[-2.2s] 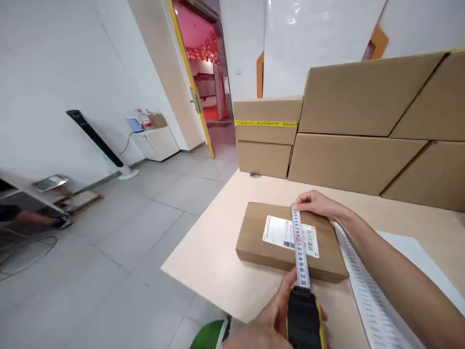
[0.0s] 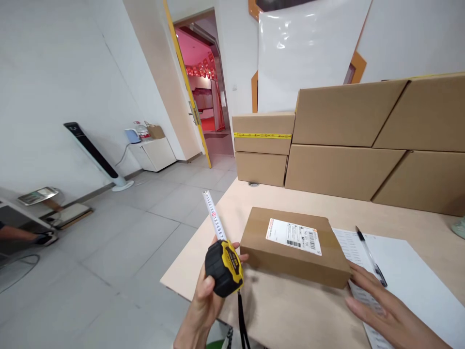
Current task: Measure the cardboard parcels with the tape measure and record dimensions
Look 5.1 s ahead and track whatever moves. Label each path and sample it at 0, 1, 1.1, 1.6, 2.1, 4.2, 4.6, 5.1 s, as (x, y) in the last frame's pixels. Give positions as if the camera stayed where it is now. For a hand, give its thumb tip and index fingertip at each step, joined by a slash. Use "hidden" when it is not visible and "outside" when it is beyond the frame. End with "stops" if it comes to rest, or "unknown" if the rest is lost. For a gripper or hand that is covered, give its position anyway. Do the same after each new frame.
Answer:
small cardboard parcel with white label: (294, 245) (293, 206) stops
yellow and black tape measure: (224, 268) (279, 263) (280, 258) (282, 258) (283, 258) hidden (283, 256) (282, 257)
left hand: (209, 274)/(220, 239) (255, 264)/(290, 233) (260, 250)/(290, 230) (264, 243)/(309, 255) (263, 242)/(312, 254) unknown
right hand: (347, 300)/(337, 262) (323, 216)/(329, 212) (326, 217)/(327, 207) (320, 175)/(303, 185) (312, 173)/(296, 185) (309, 175)/(294, 185) stops

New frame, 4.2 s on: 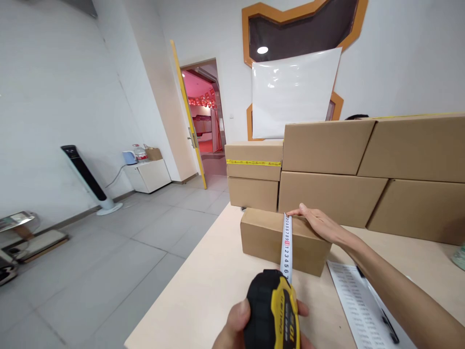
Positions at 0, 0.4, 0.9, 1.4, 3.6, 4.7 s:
yellow and black tape measure: hidden (273, 311) (273, 311) (273, 312) outside (232, 323)
black pen: (380, 308) (380, 308) (380, 308) (380, 308) (380, 308) (380, 299)
right hand: (299, 206)/(286, 214) (299, 208)/(286, 214) (299, 208)/(286, 216) (298, 208)/(286, 215) outside (377, 297)/(377, 297)

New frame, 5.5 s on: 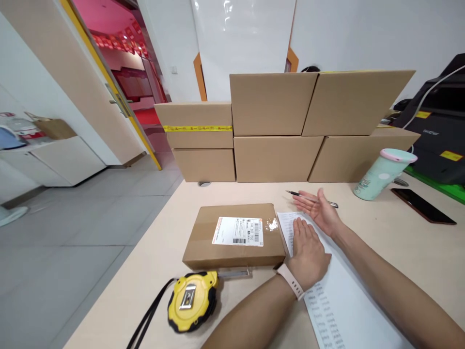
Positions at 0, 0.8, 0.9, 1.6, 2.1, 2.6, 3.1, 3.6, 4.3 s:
right hand: (317, 187)/(301, 194) (295, 204)/(300, 208) (296, 204)/(303, 209) (299, 209)/(307, 214) stops

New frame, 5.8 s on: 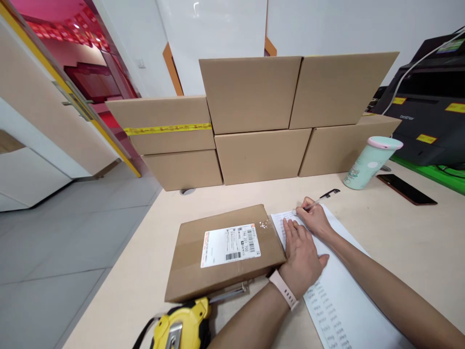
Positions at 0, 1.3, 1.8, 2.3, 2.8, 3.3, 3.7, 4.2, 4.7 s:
yellow and black tape measure: (180, 329) (180, 329) (190, 339) outside (132, 262) (128, 262) (128, 263) (132, 272) (137, 265)
black pen: (318, 200) (305, 264) stops
left hand: (328, 254)/(304, 228) outside/(259, 329) outside/(174, 323) outside/(140, 343) (117, 260)/(126, 255) (110, 256)/(124, 256) (103, 260)/(119, 255) (94, 269)/(128, 265) (97, 255)/(126, 266)
right hand: (299, 209)/(306, 212) (308, 205)/(301, 197) (264, 322)/(244, 319) (243, 337)/outside (281, 230)/(277, 222) (270, 235)/(262, 228) stops

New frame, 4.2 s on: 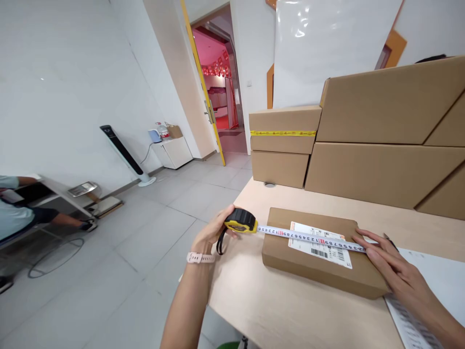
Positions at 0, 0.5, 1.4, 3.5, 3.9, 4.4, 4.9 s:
yellow and black tape measure: (241, 220) (243, 218) (243, 218) outside (346, 326) (340, 329) (342, 326)
left hand: (236, 206)/(243, 214) (235, 200)/(241, 215) (236, 201)/(241, 213) outside/(352, 314) outside/(353, 300) outside/(338, 287) outside/(342, 285)
right hand: (368, 251)/(351, 239) (368, 252)/(352, 241) (368, 252)/(352, 242) (316, 216)/(311, 215) (318, 218)/(311, 217) (320, 220)/(313, 221) (319, 219)/(313, 220)

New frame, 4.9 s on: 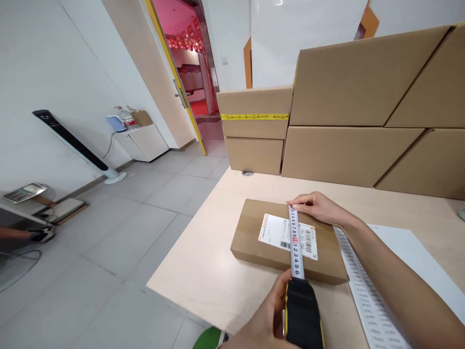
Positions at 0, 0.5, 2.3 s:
yellow and black tape measure: (303, 313) (303, 313) (209, 326)
left hand: (327, 347)/(307, 270) (322, 344)/(305, 270) (207, 310)/(222, 266)
right hand: (290, 207)/(285, 208) (290, 207)/(286, 209) (355, 239)/(340, 217)

